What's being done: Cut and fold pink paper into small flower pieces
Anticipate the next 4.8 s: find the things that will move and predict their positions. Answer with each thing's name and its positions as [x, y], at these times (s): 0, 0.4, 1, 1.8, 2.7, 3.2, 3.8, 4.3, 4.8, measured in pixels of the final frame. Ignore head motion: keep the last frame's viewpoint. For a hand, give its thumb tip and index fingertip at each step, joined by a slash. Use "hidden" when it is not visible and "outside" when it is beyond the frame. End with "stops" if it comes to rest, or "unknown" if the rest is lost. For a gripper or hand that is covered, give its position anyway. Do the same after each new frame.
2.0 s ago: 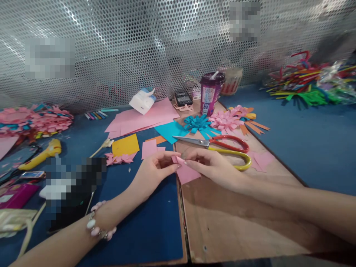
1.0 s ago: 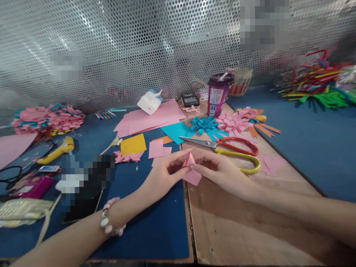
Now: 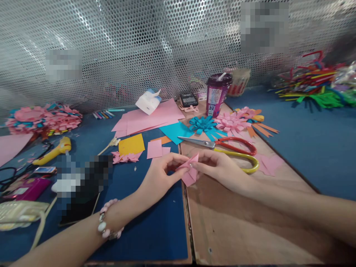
left hand: [188, 168]/[190, 161] [186, 166]/[189, 161] [189, 168]/[188, 162] [188, 166]/[187, 166] [186, 166]/[185, 166] [186, 166]/[184, 166] [187, 167]/[185, 168] [185, 165]/[184, 166] [185, 164]/[184, 163]

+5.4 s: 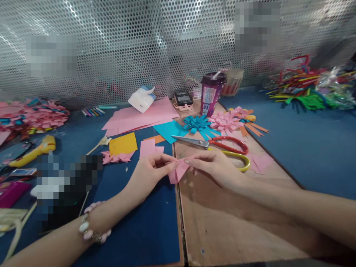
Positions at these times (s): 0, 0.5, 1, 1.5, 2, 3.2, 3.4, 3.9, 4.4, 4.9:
right hand: [186, 160]/[186, 167] [186, 161]/[185, 167] [186, 162]/[185, 168] [185, 163]/[186, 171] [186, 160]/[189, 173] [177, 171]/[179, 182] [176, 175]/[179, 182] [177, 178]/[177, 182] [177, 182]/[178, 184] [178, 185]/[182, 187]

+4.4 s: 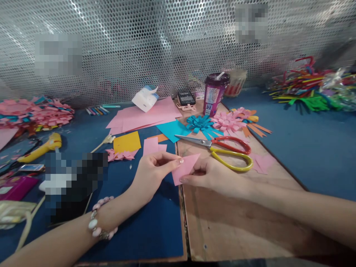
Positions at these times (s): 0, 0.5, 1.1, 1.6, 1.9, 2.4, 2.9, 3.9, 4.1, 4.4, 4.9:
folded pink paper piece: [183, 168] [181, 164] [182, 166] [183, 168] [183, 169] [182, 170] [182, 171] [190, 174] [191, 171] [184, 160] [191, 161]
large red and yellow scissors: [212, 145] [212, 145] [212, 145] [212, 145] [212, 145] [212, 145] [212, 145] [212, 145] [212, 145] [214, 145] [204, 140]
left hand: [181, 162]/[180, 160] [179, 159]/[177, 156] [180, 161]/[179, 158] [181, 162]/[180, 161] [183, 162]/[181, 162] [182, 163]/[181, 163] [182, 164]/[181, 164] [185, 170]/[185, 162] [183, 168]/[183, 166] [179, 163]/[177, 158] [184, 163]/[181, 160]
right hand: [181, 179]/[182, 181] [182, 182]/[185, 185] [180, 178]/[184, 183] [183, 173]/[191, 182] [182, 169]/[193, 180] [184, 164]/[195, 176] [189, 157]/[194, 170] [195, 166]/[184, 168] [203, 152]/[198, 150] [223, 152]/[225, 149] [209, 148]/[216, 142]

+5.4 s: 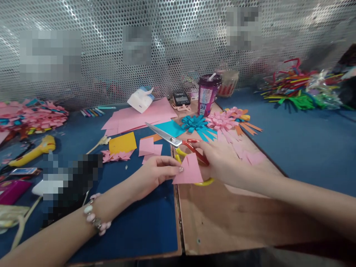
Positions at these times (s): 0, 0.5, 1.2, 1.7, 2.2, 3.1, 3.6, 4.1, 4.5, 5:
folded pink paper piece: [189, 171] [190, 173] [164, 146] [165, 147] [165, 150] stops
large red and yellow scissors: [182, 145] [193, 145] [208, 145] [208, 158] [208, 159] [209, 162] stops
left hand: [184, 171]/[182, 169] [183, 172]/[181, 170] [166, 150]/[159, 150] [164, 150]/[158, 152] [169, 153]/[166, 150] [169, 154]/[169, 146] [169, 155]/[168, 150] stops

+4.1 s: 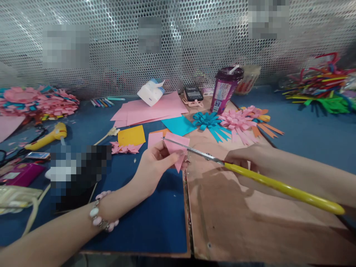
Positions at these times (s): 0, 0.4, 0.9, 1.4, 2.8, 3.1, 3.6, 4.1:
right hand: [243, 171]/[234, 174] [244, 171]/[235, 174] [242, 170]/[233, 174] [243, 170]/[234, 174] [241, 171]/[236, 175] [240, 170]/[236, 175] [238, 170]/[238, 175] [231, 172]/[240, 175]

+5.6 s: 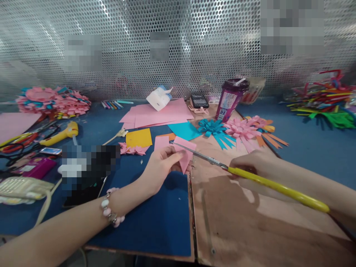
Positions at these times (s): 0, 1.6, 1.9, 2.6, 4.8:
large red and yellow scissors: [229, 168] [229, 140] [230, 144] [228, 164] [224, 174]
left hand: [188, 151]/[186, 155] [189, 154]/[189, 151] [185, 150]/[183, 150] [184, 148]/[181, 148] [174, 143]/[176, 143]
right hand: [235, 179]/[239, 182] [225, 159]/[225, 155] [227, 153]/[227, 161] [230, 169]/[234, 175] unknown

